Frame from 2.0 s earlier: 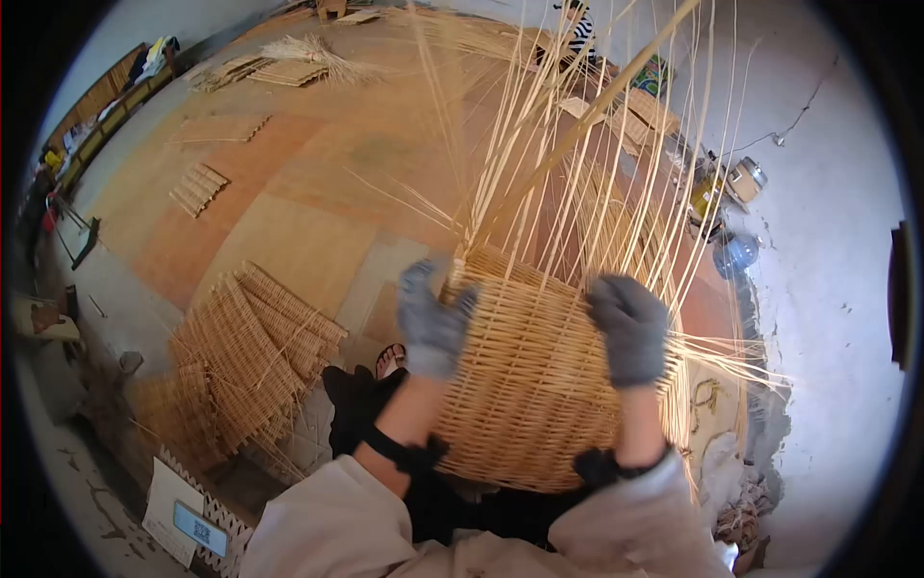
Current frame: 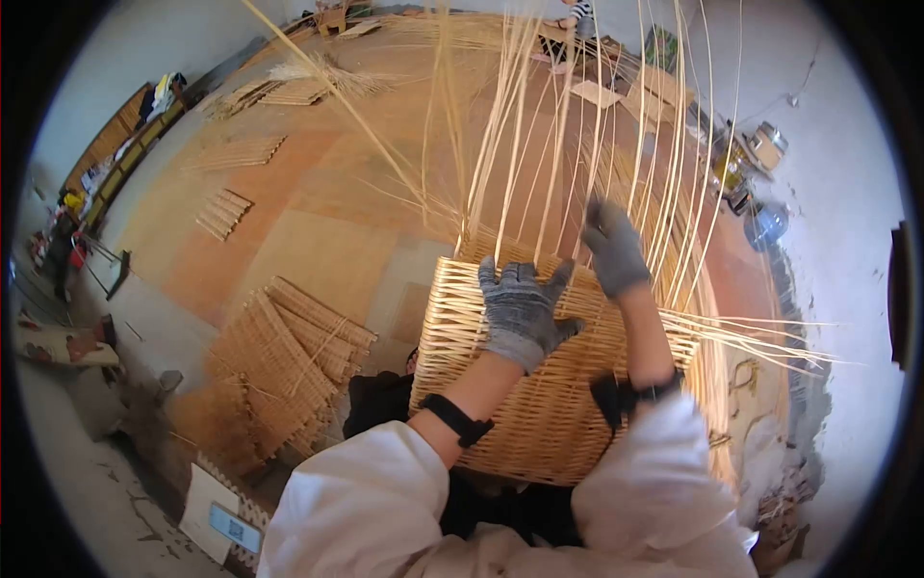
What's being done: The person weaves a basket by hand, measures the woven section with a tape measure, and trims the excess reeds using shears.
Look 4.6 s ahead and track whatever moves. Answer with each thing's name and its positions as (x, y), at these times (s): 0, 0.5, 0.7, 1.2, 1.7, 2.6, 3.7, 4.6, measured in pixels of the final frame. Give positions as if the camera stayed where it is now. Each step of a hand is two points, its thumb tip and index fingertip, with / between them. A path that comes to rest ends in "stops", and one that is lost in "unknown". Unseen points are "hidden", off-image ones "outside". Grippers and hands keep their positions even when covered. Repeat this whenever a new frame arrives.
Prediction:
woven wicker basket: (534, 379) (547, 369) (556, 367) (540, 367) (563, 368) (643, 389) (655, 404) (530, 353)
left hand: (574, 318)/(560, 264) (472, 273)/(457, 249) (474, 270)/(450, 238) (471, 271)/(460, 249) (464, 299)/(448, 276) (655, 369)/(665, 338) (670, 380)/(680, 354) (430, 375)/(407, 386)
right hand: (594, 245)/(593, 224) (632, 338)/(624, 322) (491, 274)/(480, 252) (462, 252)/(472, 251) (537, 365)/(547, 333) (650, 420)/(649, 402) (626, 489)/(628, 487) (615, 486)/(619, 489)

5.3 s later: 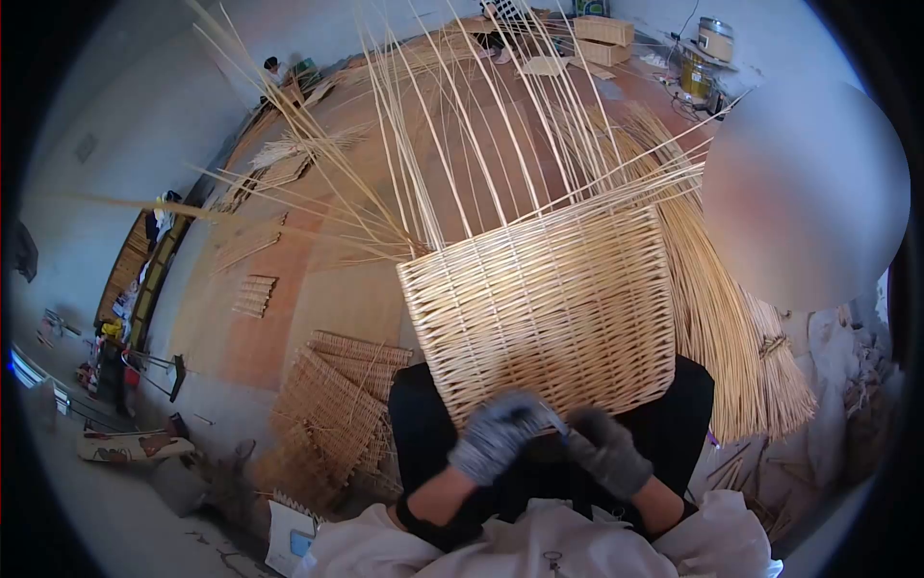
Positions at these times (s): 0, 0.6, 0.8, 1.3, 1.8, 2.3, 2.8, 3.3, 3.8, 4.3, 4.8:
woven wicker basket: (541, 318) (544, 321) (545, 323) (544, 315) (541, 312) (546, 310) (562, 309) (558, 308) stops
blue tape measure: (560, 425) (558, 373) (477, 352) (462, 389) (510, 351) (568, 341) (590, 336) (569, 332) (574, 338) (574, 349) (571, 352)
left hand: (540, 413)/(539, 402) (420, 272)/(407, 262) (408, 270)/(405, 259) (404, 251)/(409, 244) (399, 268)/(393, 258) (465, 222)/(435, 220) (501, 198)/(458, 169) (492, 208)/(470, 199) (488, 198)/(469, 192) (483, 226)/(469, 217) (472, 235)/(477, 223)
right hand: (567, 445)/(575, 428) (562, 430)/(560, 429) (510, 414)/(515, 409) (495, 456)/(493, 450) (536, 439)/(532, 442) (584, 437)/(576, 437) (595, 436)/(587, 436) (590, 440)/(582, 440) (595, 436)/(587, 438) (573, 428)/(567, 430) (572, 433)/(565, 424)

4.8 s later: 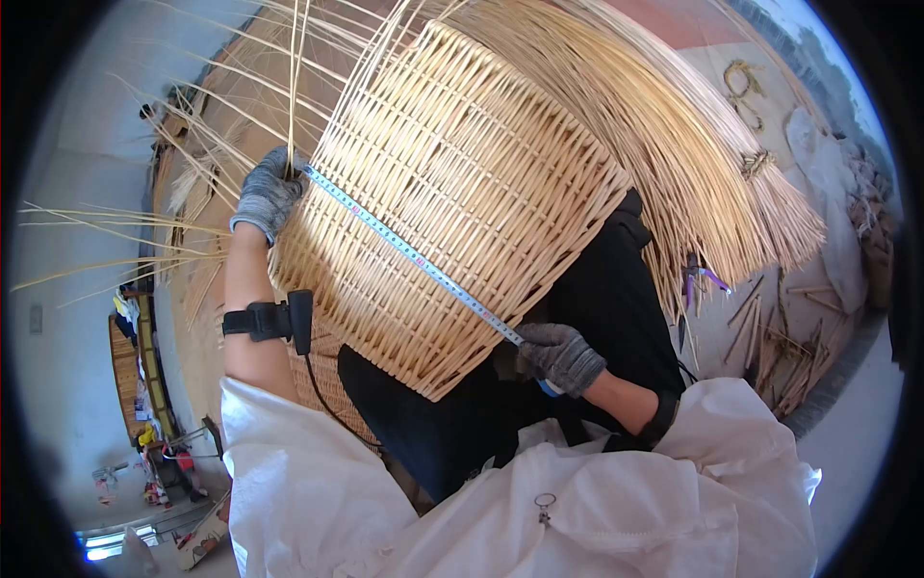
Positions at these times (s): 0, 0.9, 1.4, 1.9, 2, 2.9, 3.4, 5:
blue tape measure: (430, 269) (422, 301) (413, 299) (510, 122) (505, 116) (452, 186) (491, 174) (513, 186)
bunch of excess reeds: (378, 51) (378, 51) (378, 51) (378, 51) (378, 51) (378, 51) (238, 52) outside
left hand: (305, 178)/(302, 164) (275, 202)/(269, 199) (282, 213)/(281, 200) (317, 130)/(284, 131) (325, 128)/(292, 128) (317, 144)/(293, 151) (282, 135)/(278, 138) (354, 76)/(339, 78)
right hand: (522, 346)/(512, 336) (506, 370)/(498, 374) (498, 371)/(491, 372) (546, 252)/(537, 256) (537, 241)/(529, 246) (538, 272)/(529, 278) (569, 293)/(558, 301) (601, 278)/(591, 281)

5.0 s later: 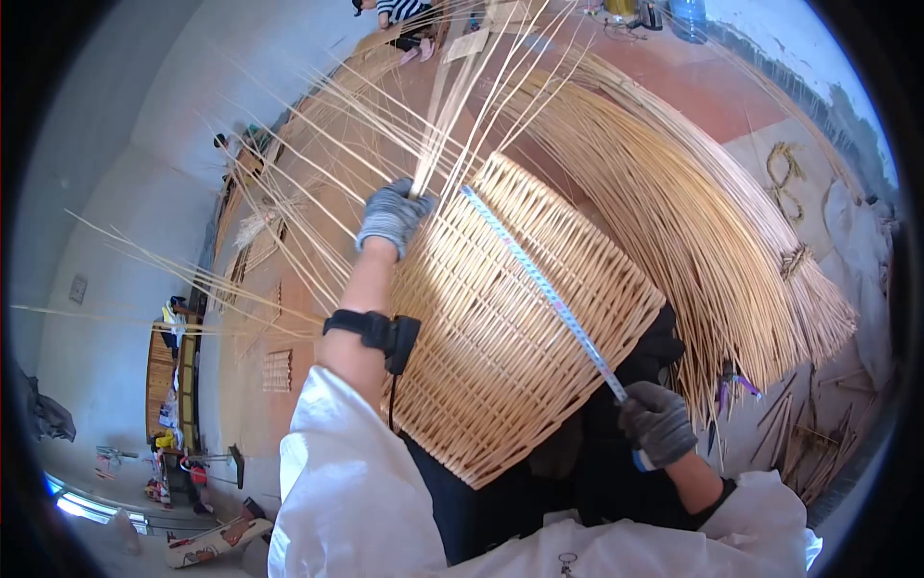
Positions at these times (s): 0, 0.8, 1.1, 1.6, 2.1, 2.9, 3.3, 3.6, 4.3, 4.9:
woven wicker basket: (513, 318) (515, 324) (513, 322) (504, 325) (530, 333) (544, 334) (532, 336) (522, 339) (526, 347) (515, 351)
blue tape measure: (566, 315) (534, 336) (531, 336) (782, 282) (702, 360) (702, 360) hidden hidden hidden hidden
purple-handled shears: (732, 380) (732, 380) (732, 380) hidden hidden hidden (564, 225) (536, 222) (500, 273) (451, 300)
bunch of excess reeds: (448, 108) (438, 132) (449, 142) (455, 123) (504, 125) (533, 76) (497, 80) (484, 84) (415, 120) (348, 159)
left hand: (436, 198)/(421, 193) (428, 229)/(423, 216) (433, 233)/(428, 224) (424, 221)/(425, 223) (489, 249)/(458, 232) (516, 164)/(494, 171) (498, 163)/(491, 174) (485, 163)/(483, 181) (442, 175)/(448, 197) (343, 183)/(370, 219)
right hand: (629, 403)/(620, 405) (612, 421)/(615, 416) (608, 425)/(615, 419) (769, 340)/(757, 347) (727, 371)/(733, 370) (705, 413)/(712, 405) (592, 248)/(596, 192) (561, 253)/(572, 211) (534, 282)/(532, 237) (490, 312)/(489, 286)

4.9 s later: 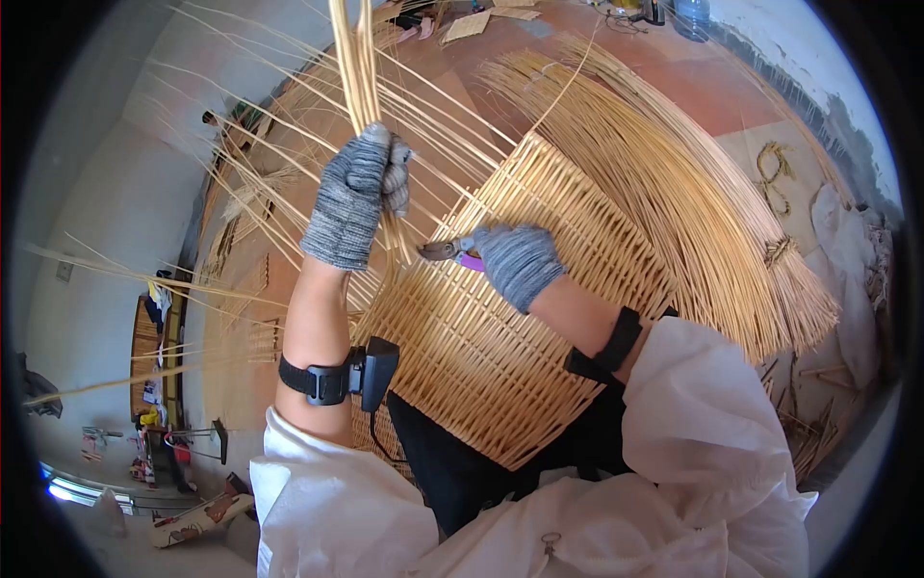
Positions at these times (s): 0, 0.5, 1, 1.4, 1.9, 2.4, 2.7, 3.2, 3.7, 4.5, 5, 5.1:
woven wicker basket: (517, 306) (517, 306) (517, 306) (517, 306) (517, 306) (517, 306) (527, 307) (539, 294) (538, 303) (491, 319) (529, 312) (530, 312)
purple-handled shears: (458, 251) (428, 275) (402, 302) (410, 332) (372, 328) (515, 306) (609, 248) (625, 237) (649, 281) (644, 357) (603, 288) (602, 280)
bunch of excess reeds: (364, 116) (353, 135) (207, 208) (259, 468) (219, 284) (282, 314) (213, 550) hidden hidden hidden hidden hidden
single long reed: (569, 84) (569, 84) (569, 84) (569, 84) (569, 84) (569, 84) (569, 84) (569, 84) (569, 84) (569, 84) (691, 186) (678, 175)
left hand: (381, 123)/(399, 159) (369, 142)/(394, 185) (216, 222)/(245, 249) (100, 473)/(138, 521) (307, 330)/(311, 313) (368, 334)/(371, 319) (244, 548)/(252, 544) outside (530, 167)/(496, 148) (527, 305)/(505, 278) (608, 254)/(607, 234) (604, 246)/(604, 227)
right hand: (495, 264)/(494, 241) (454, 276)/(453, 247) (432, 301)/(425, 260) (448, 328)/(438, 299) (393, 333)/(391, 312) (526, 324)/(531, 303) (597, 281)/(593, 260) (615, 267)/(616, 245) (632, 304)/(635, 286) (637, 393)/(646, 354) (621, 319)/(629, 290) (632, 305)/(636, 274)

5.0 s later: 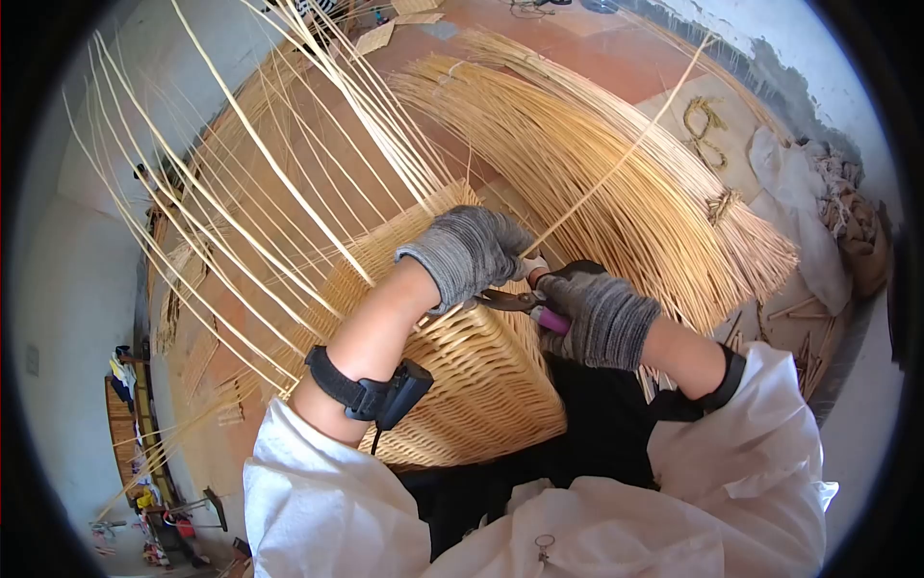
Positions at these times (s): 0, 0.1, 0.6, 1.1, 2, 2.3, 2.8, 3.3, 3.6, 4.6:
woven wicker basket: (448, 354) (448, 355) (448, 355) (435, 333) (370, 422) (360, 415) (429, 373) (414, 364) (414, 364) (441, 353)
purple-handled shears: (528, 305) (524, 299) (520, 302) (561, 356) (596, 235) (614, 162) (614, 275) (383, 399) (330, 364) (592, 281)
single long reed: (614, 166) (597, 158) (535, 191) hidden hidden hidden hidden hidden hidden hidden
pair of long reeds: hidden hidden hidden hidden hidden (254, 246) (254, 246) (338, 283) (205, 321) (266, 287)
left hand: (522, 273)/(520, 249) (515, 266)/(514, 243) (513, 238)/(507, 224) (463, 353)/(463, 344) (278, 405)/(286, 389) (208, 499)/(228, 505) (263, 370)/(277, 375) (332, 307)/(335, 295) (270, 328)/(276, 312) (306, 369)/(305, 361)
right hand: (552, 336)/(557, 301) (560, 322)/(559, 286) (569, 324)/(577, 306) (567, 366)/(552, 341) (593, 267)/(588, 250) (605, 190)/(598, 169) (604, 298)/(604, 287) (410, 432)/(404, 377) (354, 396)/(359, 345) (572, 303)/(572, 277)

